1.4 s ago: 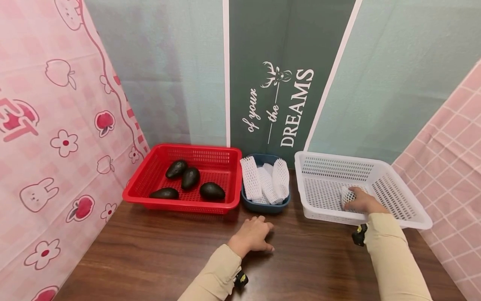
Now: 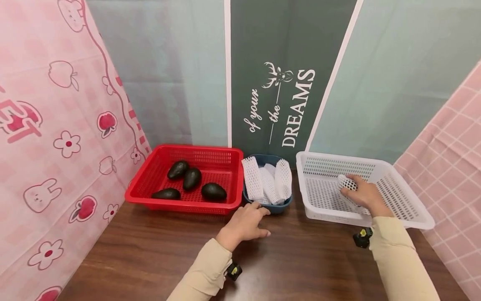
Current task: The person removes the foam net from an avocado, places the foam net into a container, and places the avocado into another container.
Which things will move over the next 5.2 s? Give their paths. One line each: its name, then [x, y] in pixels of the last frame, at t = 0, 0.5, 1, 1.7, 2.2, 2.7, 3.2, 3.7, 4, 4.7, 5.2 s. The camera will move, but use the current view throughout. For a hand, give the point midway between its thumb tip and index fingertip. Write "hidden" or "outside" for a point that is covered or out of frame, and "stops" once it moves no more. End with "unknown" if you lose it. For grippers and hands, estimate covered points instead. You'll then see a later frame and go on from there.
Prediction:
dark green avocado: [349, 185] [347, 185] [345, 187] [329, 197] [311, 204] [293, 211] [280, 218] [269, 224] stops
white foam net sleeve: [347, 183] [346, 184] [343, 185] [327, 194] [308, 201] [292, 209] [279, 217] [267, 222] stops
left hand: [275, 226] [267, 228] [258, 228] [248, 230] [239, 230] [230, 231] [222, 231] [217, 236] [217, 236] [229, 236] [241, 231]
right hand: [352, 183] [351, 183] [349, 186] [331, 197] [313, 205] [295, 213] [283, 221] [272, 227] [269, 227] [276, 224] [281, 228]

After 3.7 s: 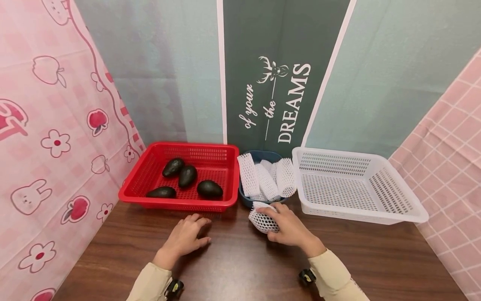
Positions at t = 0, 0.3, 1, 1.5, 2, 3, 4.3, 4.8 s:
left hand: [213, 234] [213, 234] [225, 234] [238, 228] [245, 224] [255, 219] [262, 225] [256, 228]
right hand: [268, 225] [265, 224] [273, 221] [278, 224] [284, 223] [286, 221] [289, 223] [292, 226]

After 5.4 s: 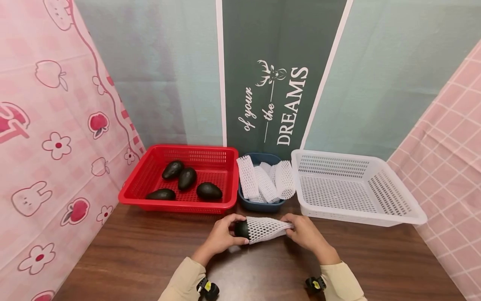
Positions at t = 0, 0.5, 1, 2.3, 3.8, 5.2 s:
dark green avocado: [250, 229] [251, 230] [249, 230] [235, 232] [212, 227] [205, 219]
white foam net sleeve: [265, 229] [266, 230] [264, 230] [273, 228] [275, 177] [269, 173]
left hand: [250, 233] [251, 233] [253, 233] [239, 233] [214, 230] [206, 221]
right hand: [290, 229] [289, 229] [278, 228] [288, 230] [292, 181] [275, 186]

